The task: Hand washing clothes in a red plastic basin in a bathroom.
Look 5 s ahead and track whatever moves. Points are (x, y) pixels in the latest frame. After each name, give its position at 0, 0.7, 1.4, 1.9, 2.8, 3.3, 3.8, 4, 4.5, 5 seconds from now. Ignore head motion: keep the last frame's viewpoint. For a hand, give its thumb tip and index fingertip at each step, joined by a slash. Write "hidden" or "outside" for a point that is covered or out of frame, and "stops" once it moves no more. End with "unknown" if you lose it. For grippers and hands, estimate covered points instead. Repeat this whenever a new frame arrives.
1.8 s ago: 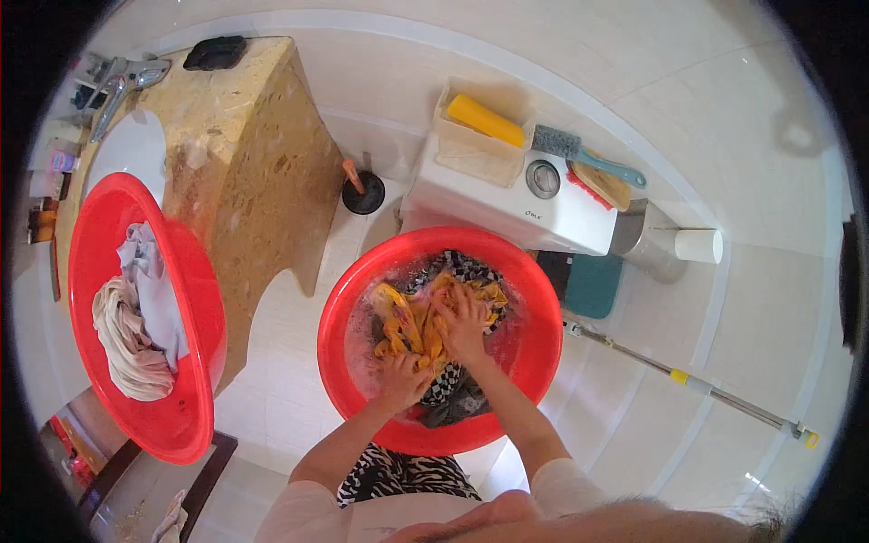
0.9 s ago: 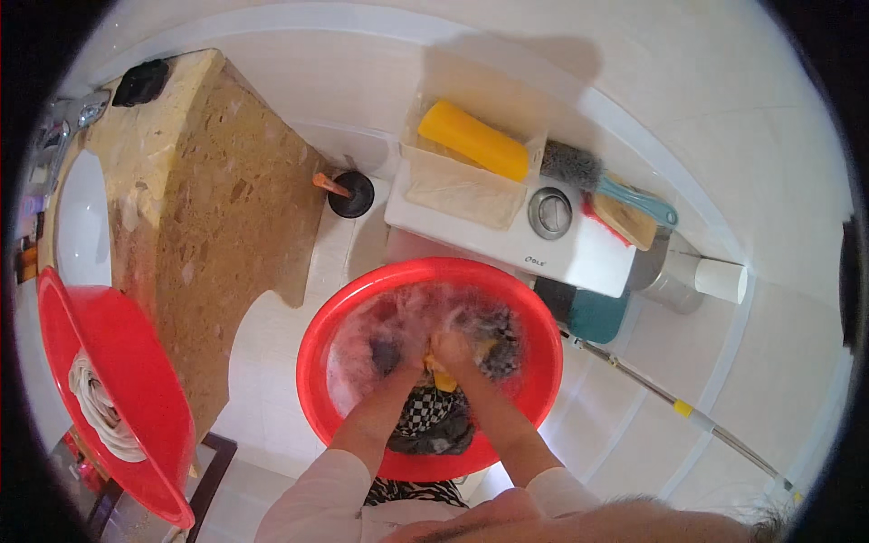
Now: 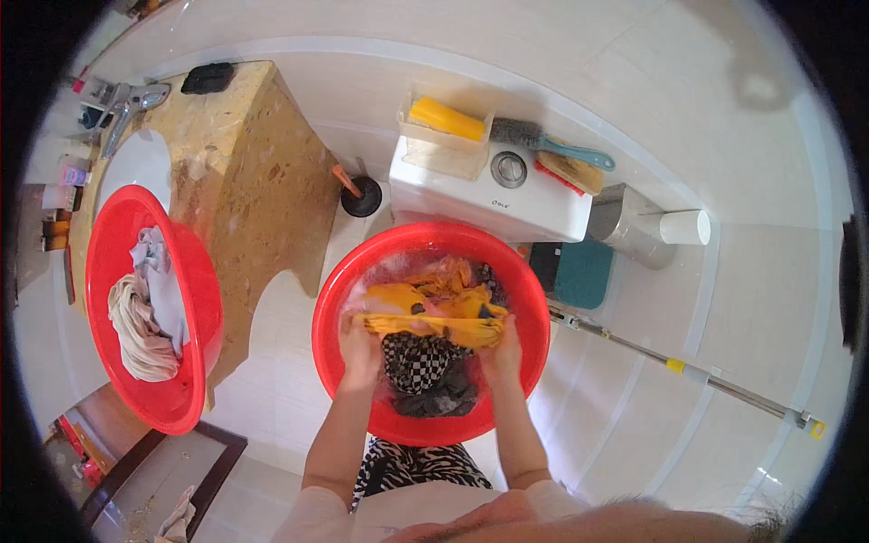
yellow patterned garment: (429, 307) (429, 307) (436, 335) (495, 430) (421, 365) (404, 368) (430, 334) (431, 319) (444, 308) (441, 319)
left hand: (360, 306)/(365, 297) (398, 280)/(390, 276) (379, 349)/(373, 348) (518, 470)/(522, 439) outside unknown
right hand: (511, 313)/(492, 306) (439, 276)/(449, 263) (509, 357)/(506, 360) (554, 437)/(549, 400) (451, 328)/(452, 306) (487, 324)/(498, 300) (479, 340)/(486, 312) (474, 324)/(476, 297) (452, 298)/(456, 279) (451, 380)/(451, 374)

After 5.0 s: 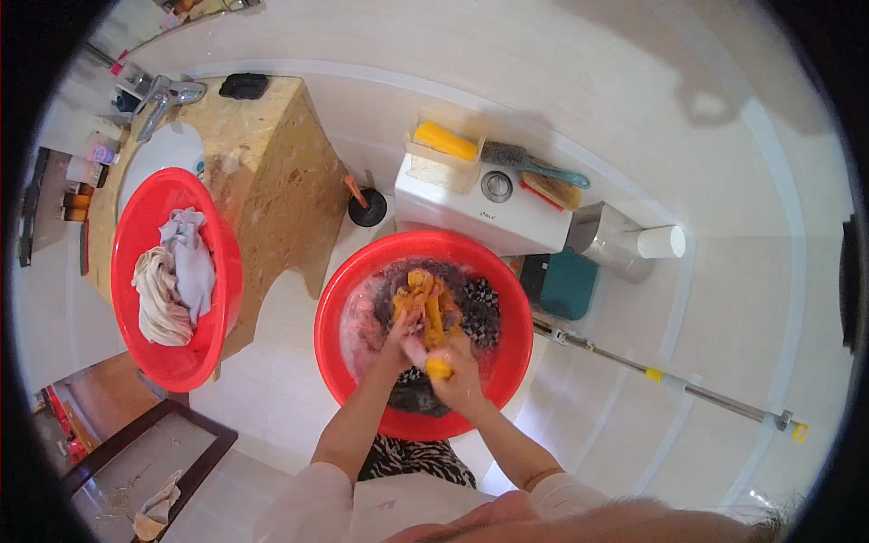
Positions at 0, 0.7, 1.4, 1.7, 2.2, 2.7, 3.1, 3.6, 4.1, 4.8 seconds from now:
yellow patterned garment: (428, 315) (429, 341) (426, 352) (431, 353) (436, 338) (445, 326) (472, 317) (244, 284) (196, 315) (176, 313)
black and white checkered garment: (475, 310) (475, 310) (475, 310) (475, 310) (475, 310) (475, 310) (475, 310) (475, 310) (475, 310) (392, 358)
left hand: (411, 314)/(419, 315) (407, 335)/(433, 320) (382, 339)/(422, 340) (385, 360)/(413, 332) (438, 365)/(421, 318) (449, 376)/(470, 358) (472, 356)/(489, 338) (267, 342)/(190, 309) (191, 360)/(165, 323) (366, 347)/(369, 331)
right hand: (433, 366)/(433, 360) (453, 291)/(445, 290) (465, 338)/(461, 315) (457, 333)/(465, 310) (439, 289)/(424, 292) (419, 317)/(420, 313) (448, 294)/(453, 288) (504, 362)/(500, 349) (537, 535)/(542, 525) (415, 359)/(407, 345)

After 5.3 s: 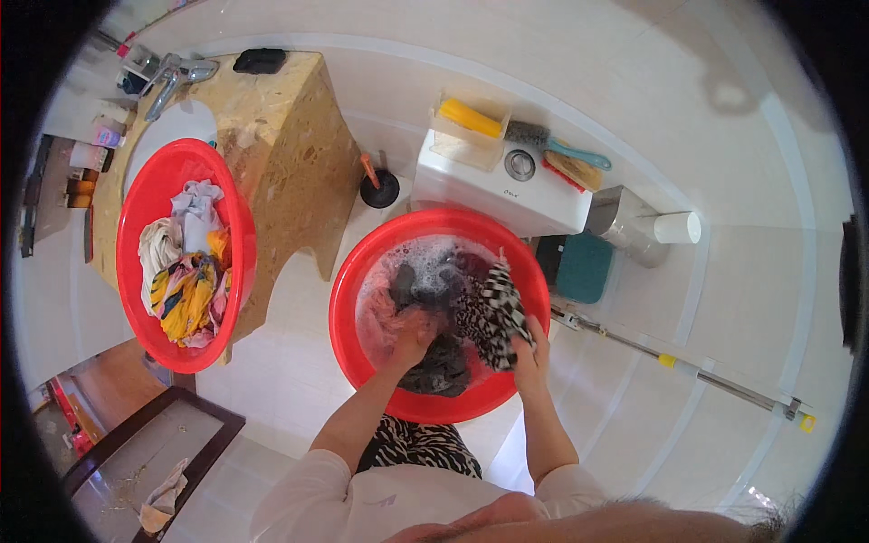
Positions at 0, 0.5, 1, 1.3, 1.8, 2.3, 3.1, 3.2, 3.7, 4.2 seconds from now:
black and white checkered garment: (492, 312) (463, 290) (439, 267) (434, 260) (443, 259) (443, 277) (449, 264) (445, 265) (439, 276) (444, 298)
left hand: (436, 334)/(425, 313) (429, 292)/(423, 286) (439, 321)/(446, 281) (428, 291)/(416, 275) (452, 283)/(434, 275) (427, 325)/(416, 320) (438, 308)/(433, 292) (436, 305)/(431, 291) (415, 313)/(415, 291) (418, 344)/(422, 321)
right hand: (515, 339)/(514, 319) (493, 311)/(502, 283) (453, 279)/(461, 252) (423, 299)/(434, 291) (447, 253)/(454, 244) (475, 280)/(489, 261) (431, 303)/(438, 299) (430, 295)/(439, 291) (463, 277)/(472, 267) (483, 328)/(491, 322)

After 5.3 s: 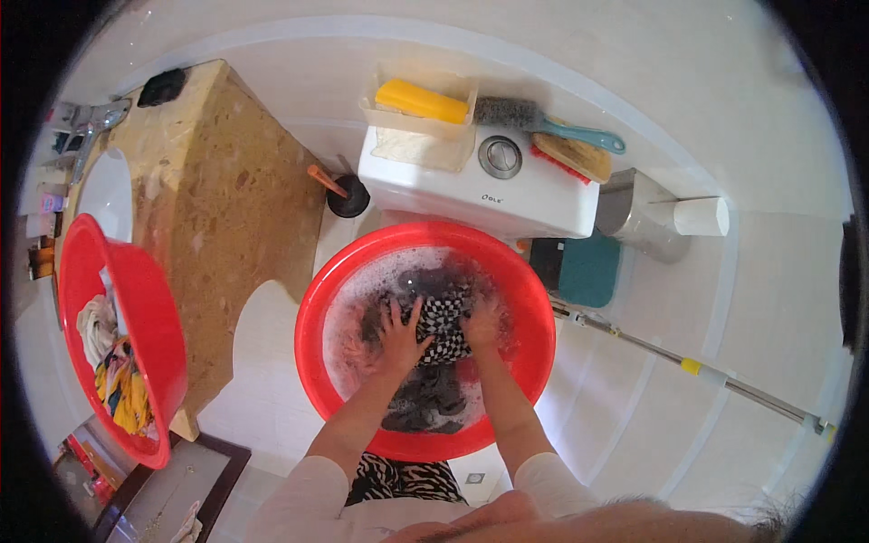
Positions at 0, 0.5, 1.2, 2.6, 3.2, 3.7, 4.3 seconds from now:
black and white checkered garment: (443, 323) (431, 324) (432, 316) (437, 309) (408, 339) (431, 334) (433, 329)
left hand: (433, 337)/(422, 295) (434, 321)/(421, 300) (388, 346)/(377, 324) (431, 310)/(417, 301) (413, 362)/(401, 361) (416, 339)/(407, 317) (401, 340)/(393, 341)
right hand: (458, 310)/(475, 284) (421, 342)/(433, 323) (478, 311)/(488, 283) (434, 270)/(444, 268) (420, 315)/(432, 276) (408, 352)/(416, 346) (451, 293)/(460, 284)

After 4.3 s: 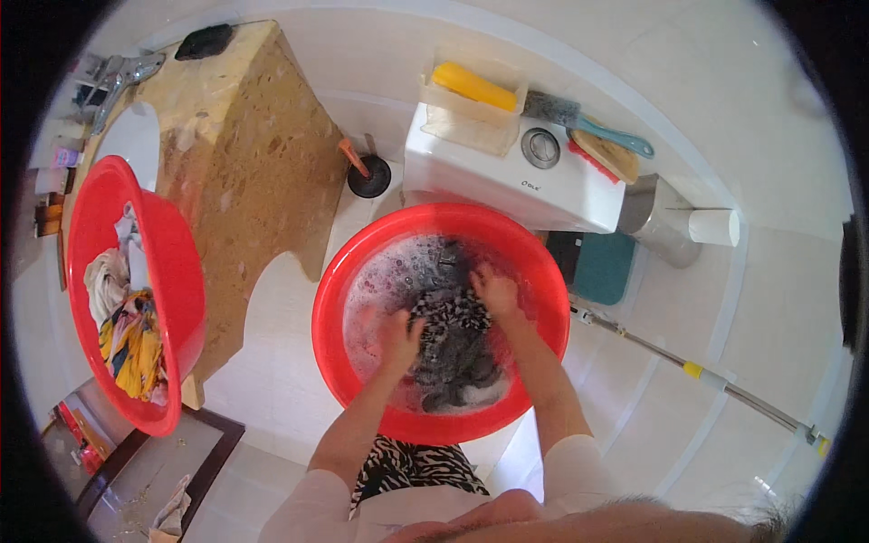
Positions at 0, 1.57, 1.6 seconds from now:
black and white checkered garment: (451, 312) (445, 272) (444, 272)
left hand: (419, 320)/(410, 320) (430, 298)/(418, 267) (436, 295)/(418, 264)
right hand: (471, 279)/(480, 271) (487, 292)/(505, 269) (471, 287)/(489, 262)

